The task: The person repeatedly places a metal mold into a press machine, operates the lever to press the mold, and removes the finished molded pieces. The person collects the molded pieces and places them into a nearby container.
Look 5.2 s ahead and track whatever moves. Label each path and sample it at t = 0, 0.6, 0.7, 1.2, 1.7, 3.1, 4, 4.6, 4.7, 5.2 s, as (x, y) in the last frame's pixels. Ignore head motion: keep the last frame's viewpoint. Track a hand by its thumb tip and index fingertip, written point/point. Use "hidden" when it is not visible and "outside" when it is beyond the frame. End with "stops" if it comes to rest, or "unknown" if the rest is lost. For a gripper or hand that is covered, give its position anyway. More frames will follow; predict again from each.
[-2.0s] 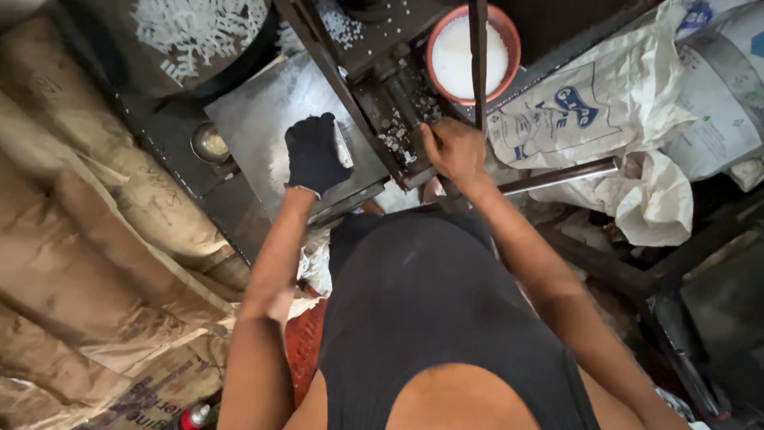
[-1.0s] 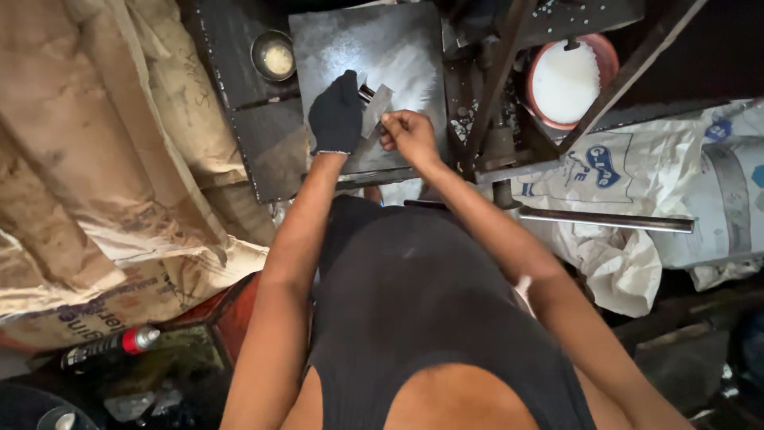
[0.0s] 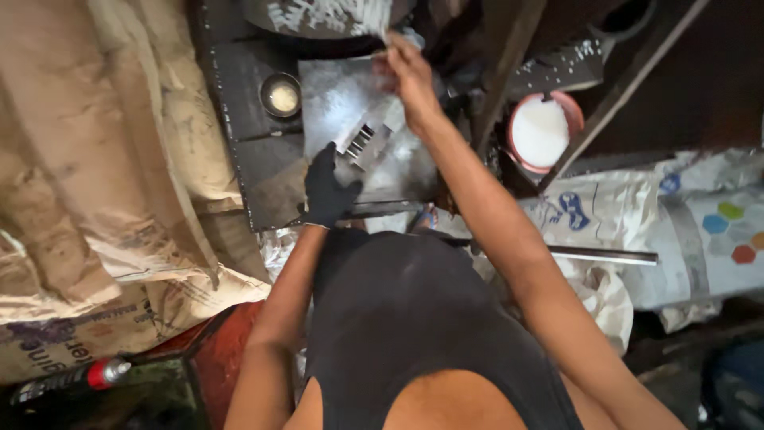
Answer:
steel mold block with pins: (364, 143) (353, 149) (351, 149) (362, 143) (362, 143) (379, 121) (449, 95) (431, 99) (428, 100) (417, 103)
steel T-bar clamp handle: (549, 251) (549, 251) (549, 251) (549, 251) (549, 251) (549, 251) (549, 251) (549, 251) (549, 251) (502, 251)
left hand: (357, 182)/(331, 145) (361, 161)/(337, 144) (359, 160)/(339, 145) (392, 187)/(383, 184) (441, 105)/(438, 94) (388, 146)/(367, 115) (464, 96)/(448, 73) (420, 103)/(425, 100) (393, 132)/(401, 128) (404, 198)/(408, 196)
right hand: (391, 64)/(387, 54) (362, 129)/(352, 125) (362, 130)/(355, 127) (460, 185)/(461, 183) (503, 170)/(507, 175) (457, 173)/(453, 171) (500, 159)/(502, 171) (511, 180)/(512, 181) (527, 230)/(531, 228) (476, 238)/(473, 242)

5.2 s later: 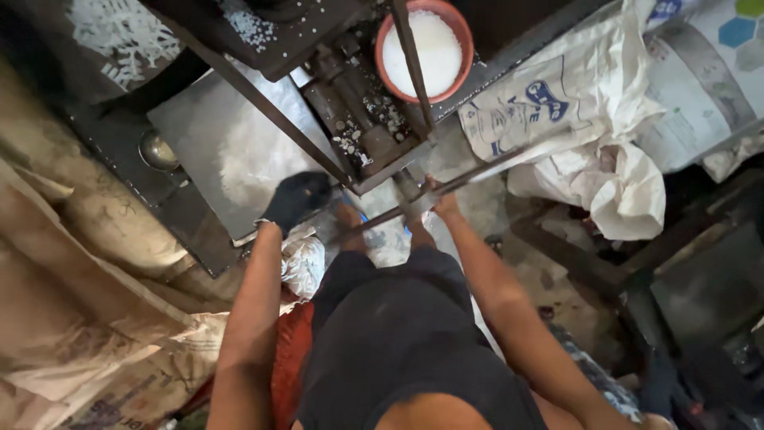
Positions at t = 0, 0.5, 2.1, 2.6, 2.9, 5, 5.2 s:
steel T-bar clamp handle: (454, 185) (473, 178) (465, 190) (465, 190) (465, 190) (455, 179) (455, 181)
left hand: (317, 185)/(324, 179) (368, 241)/(360, 236) (398, 119)/(403, 115) (393, 123)/(403, 121) (394, 124)/(404, 122) (393, 243)/(378, 243) (391, 241)/(379, 243)
right hand: (423, 185)/(426, 188) (609, 104)/(580, 104) outside outside outside unknown

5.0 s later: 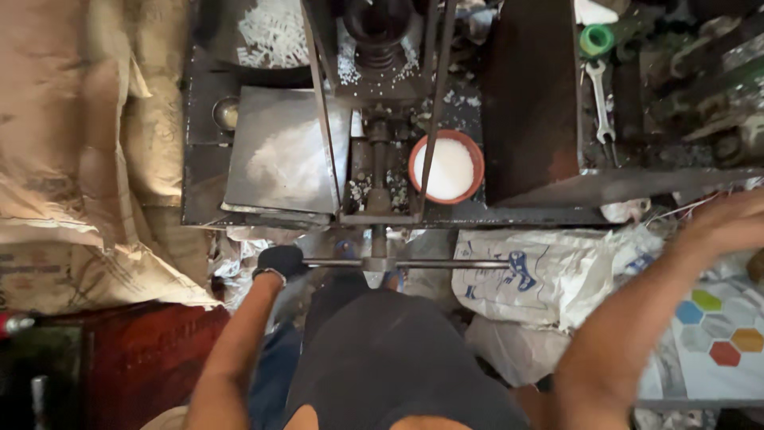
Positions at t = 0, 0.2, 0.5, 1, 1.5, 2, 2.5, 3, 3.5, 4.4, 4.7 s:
steel mold block with pins: (359, 123) (359, 123) (359, 123) (359, 123) (359, 123) hidden hidden hidden (281, 130) (257, 113) (252, 113)
flat steel mold half: hidden hidden hidden hidden hidden hidden hidden hidden (295, 132) (273, 125) (276, 125)
steel T-bar clamp handle: (394, 263) (393, 264) (396, 268) (416, 283) (406, 279) (440, 292) stops
left hand: (306, 270)/(296, 263) (305, 266)/(296, 262) (295, 257)/(291, 255) (315, 252)/(310, 250) (311, 219)/(324, 221) (262, 130)/(259, 118) (383, 133)/(383, 115) (360, 132)/(356, 107) (282, 151)/(262, 126) (276, 142)/(256, 116) (245, 132)/(254, 135)

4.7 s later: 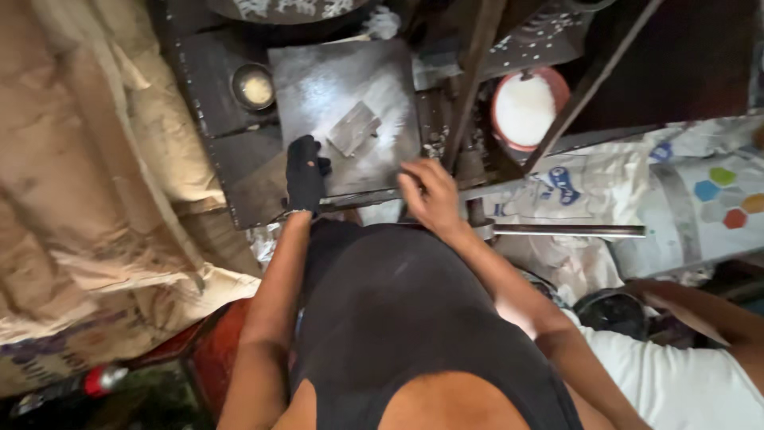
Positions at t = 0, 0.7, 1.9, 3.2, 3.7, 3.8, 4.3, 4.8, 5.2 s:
steel mold block with pins: (352, 128) (352, 128) (373, 130) (400, 145) (388, 149) (373, 143) (346, 133) (347, 129) (341, 133)
flat steel mold half: (369, 133) (368, 162) hidden hidden hidden hidden hidden hidden hidden
white molded plastic piece: hidden hidden hidden hidden hidden hidden (352, 141) (359, 146) (379, 134)
left hand: (310, 142)/(314, 140) (349, 209)/(338, 177) (380, 123)/(372, 91) (394, 168)/(398, 109) (374, 174)/(381, 119) (363, 174)/(361, 108) (326, 108)/(330, 112) (322, 106)/(325, 104) (312, 151)/(299, 129)
right hand: (404, 175)/(412, 161) (352, 179)/(381, 128) (499, 151)/(504, 145) (490, 147)/(499, 166) (492, 157)/(495, 159) (479, 165)/(480, 164) (354, 143)/(355, 146) (373, 152)/(368, 157) (389, 127)/(381, 130)

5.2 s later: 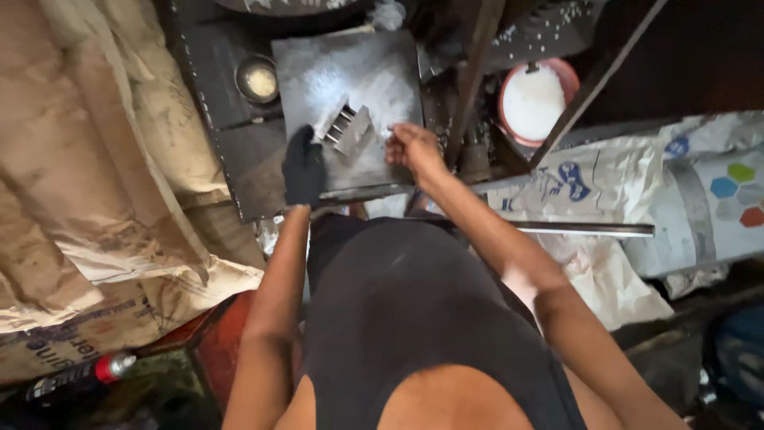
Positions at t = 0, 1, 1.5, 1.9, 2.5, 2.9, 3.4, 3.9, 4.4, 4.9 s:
steel mold block with pins: (347, 129) (341, 126) (344, 131) (344, 131) (344, 131) (351, 119) (407, 71) (446, 52) (452, 59) (400, 79)
flat steel mold half: hidden hidden hidden (413, 101) (368, 144) (364, 121) (411, 82) (444, 60) hidden hidden
steel T-bar clamp handle: (531, 227) (531, 227) (531, 227) (531, 227) (531, 227) (531, 227) (531, 227) (531, 227) (531, 227) (499, 225)
left hand: (318, 147)/(307, 125) (347, 156)/(327, 150) (432, 83)/(423, 56) (422, 102)/(413, 87) (315, 149)/(305, 135) (363, 144)/(330, 112) (404, 102)/(390, 63) (433, 74)/(415, 48) (452, 71)/(441, 48) (363, 146)/(367, 144)
right hand: (396, 123)/(387, 126) (366, 145)/(359, 130) (485, 146)/(488, 146) (476, 152)/(479, 151) (357, 145)/(377, 120) (384, 144)/(383, 130) (490, 138)/(495, 137) (486, 140)/(489, 143) (486, 140)/(489, 142) (526, 224)/(534, 215)

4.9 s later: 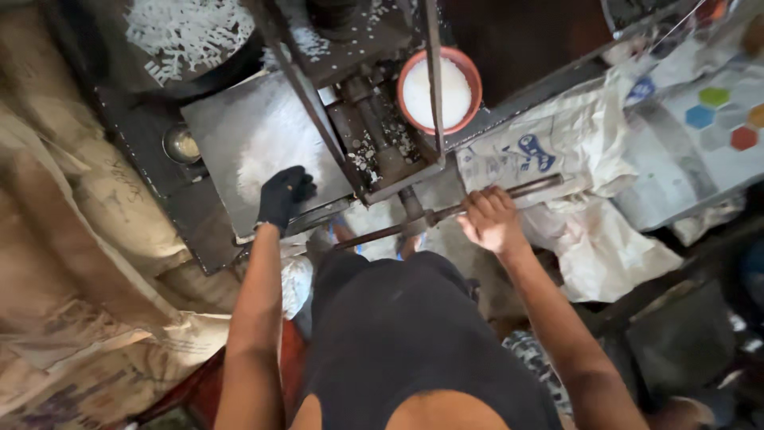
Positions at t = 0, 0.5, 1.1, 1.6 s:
left hand: (298, 173)/(304, 170) (350, 219)/(357, 210) (351, 256)/(342, 256) (373, 225)/(373, 209)
right hand: (461, 207)/(467, 196) (451, 198)/(441, 198) (598, 141)/(573, 163) (589, 119)/(563, 142)

